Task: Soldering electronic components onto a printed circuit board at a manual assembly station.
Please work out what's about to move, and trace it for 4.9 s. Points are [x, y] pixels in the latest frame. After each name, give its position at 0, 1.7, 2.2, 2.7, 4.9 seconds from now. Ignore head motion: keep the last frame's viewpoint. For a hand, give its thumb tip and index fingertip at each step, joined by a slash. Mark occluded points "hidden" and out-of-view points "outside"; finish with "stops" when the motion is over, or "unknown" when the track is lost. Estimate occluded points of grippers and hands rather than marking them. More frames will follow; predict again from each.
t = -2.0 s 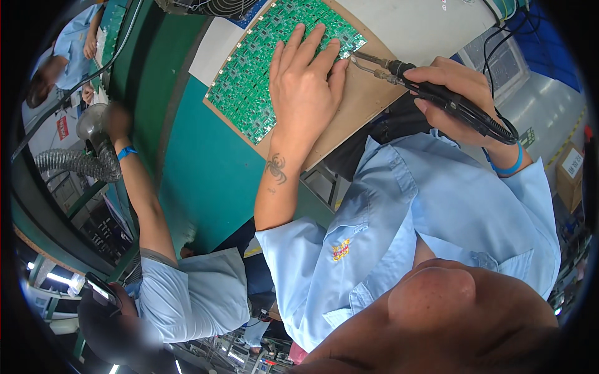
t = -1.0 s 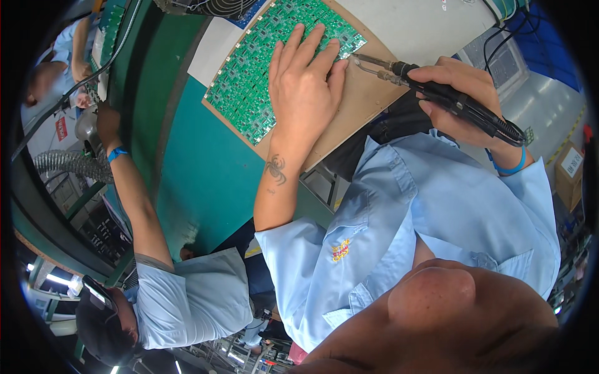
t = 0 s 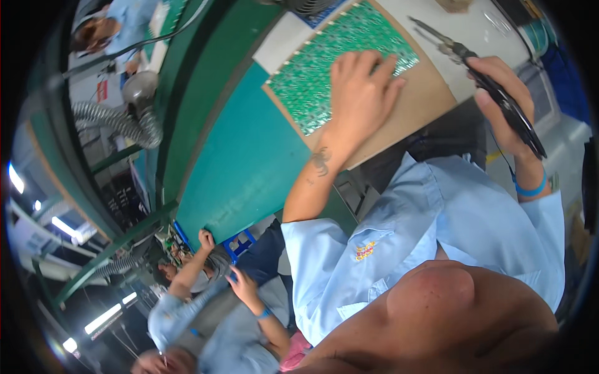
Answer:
black soldering iron with solder feed tube: [488, 84] [463, 125] [474, 121] [490, 89] [452, 135]
right hand: [478, 91]/[468, 61] [450, 132]/[435, 106] [460, 126]/[447, 97] [472, 84]/[464, 50] [439, 142]/[424, 116]

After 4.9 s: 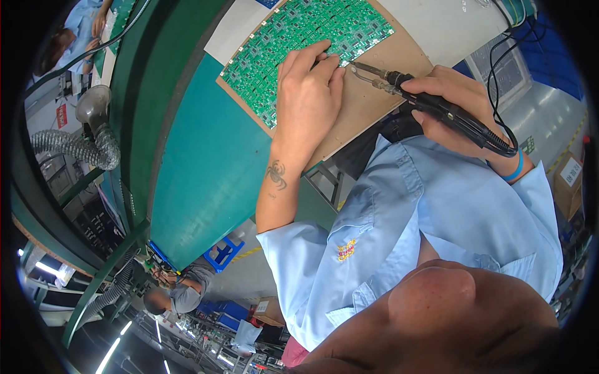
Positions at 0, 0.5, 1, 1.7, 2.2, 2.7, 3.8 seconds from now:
black soldering iron with solder feed tube: [438, 108] [438, 107] [486, 25] [430, 66] [455, 54] [459, 98] [445, 98]
green printed circuit board panel: [301, 50] [301, 50] [301, 50] [301, 46] [323, 35] stops
brown cardboard backing sheet: [323, 71] [323, 71] [323, 71] [324, 69] [344, 61] stops
left hand: [337, 73]/[337, 64] [337, 73]/[337, 62] [340, 73]/[337, 56] [258, 121]/[228, 112] [288, 111]/[251, 95] [347, 71]/[337, 52] [351, 70]/[348, 57]
right hand: [423, 116]/[406, 89] [423, 116]/[406, 89] [457, 8]/outside [422, 89]/[415, 56] [441, 69]/[438, 43] [446, 105]/[436, 75] [434, 107]/[416, 82]

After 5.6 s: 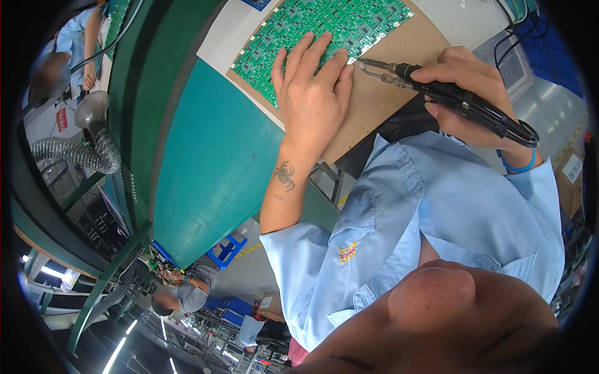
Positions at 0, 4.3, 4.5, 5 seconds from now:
black soldering iron with solder feed tube: [451, 96] [438, 109] [445, 108] [423, 126]
left hand: [348, 70]/[345, 57] [340, 80]/[334, 66] [339, 80]/[334, 66] [326, 90]/[323, 76]
right hand: [441, 108]/[420, 78] [424, 117]/[410, 95] [429, 118]/[414, 92] [415, 134]/[395, 110]

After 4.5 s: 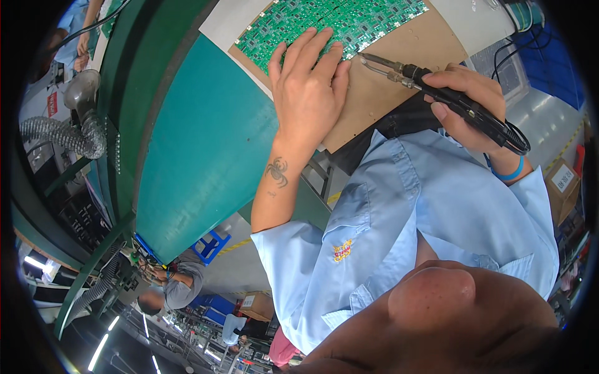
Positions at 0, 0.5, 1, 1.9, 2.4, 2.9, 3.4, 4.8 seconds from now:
black soldering iron with solder feed tube: [452, 98] [431, 114] [425, 112] [424, 108] [427, 112] [494, 42] [448, 58] [425, 120]
left hand: [344, 66]/[341, 51] [330, 75]/[328, 60] [329, 74]/[330, 61] unknown
right hand: [435, 107]/[423, 80] [421, 123]/[405, 95] [414, 121]/[396, 94] [413, 119]/[395, 90] [417, 123]/[398, 93] [463, 39]/[466, 8] [431, 76]/[434, 39] [415, 127]/[399, 105]

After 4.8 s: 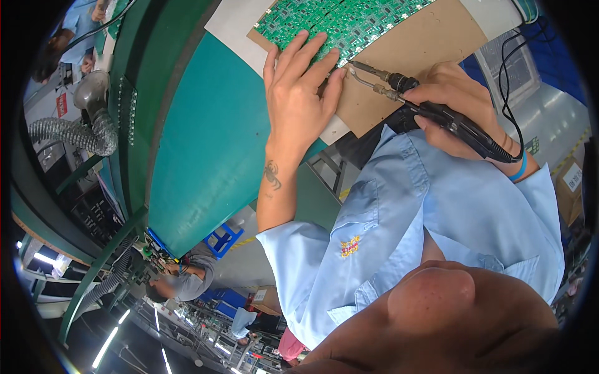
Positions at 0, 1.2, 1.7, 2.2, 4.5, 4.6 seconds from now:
black soldering iron with solder feed tube: [435, 112] [432, 106] [433, 109] [435, 109] [415, 119] [416, 119]
right hand: [426, 119]/[409, 97] [422, 116]/[403, 92] [422, 118]/[404, 95] [426, 119]/[407, 95] [409, 129]/[387, 105] [409, 129]/[387, 106]

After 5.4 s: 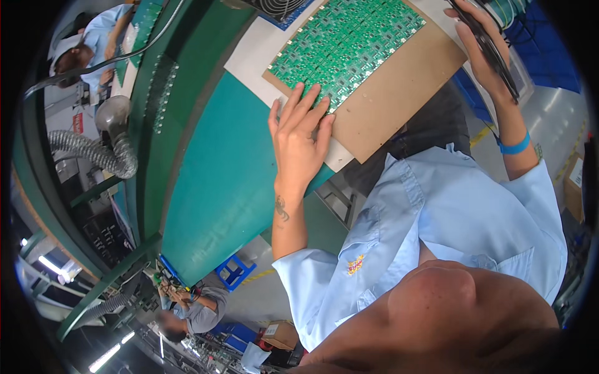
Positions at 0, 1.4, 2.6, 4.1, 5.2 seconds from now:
black soldering iron with solder feed tube: [479, 36] [425, 115] [431, 124] [441, 91] [432, 49]
green printed circuit board panel: [344, 47] [315, 133] [327, 121] [343, 95] [315, 68]
brown cardboard backing sheet: [365, 67] [343, 125] [329, 102] [334, 82] [342, 89]
left hand: [331, 121]/[327, 104] [311, 217]/[293, 209] [412, 152]/[411, 136] [342, 159]/[334, 143] [321, 124]/[311, 108]
right hand: [455, 25]/[454, 1] [414, 124]/[416, 113] [421, 149]/[428, 120] [419, 104]/[419, 75] [398, 58]/[392, 29]

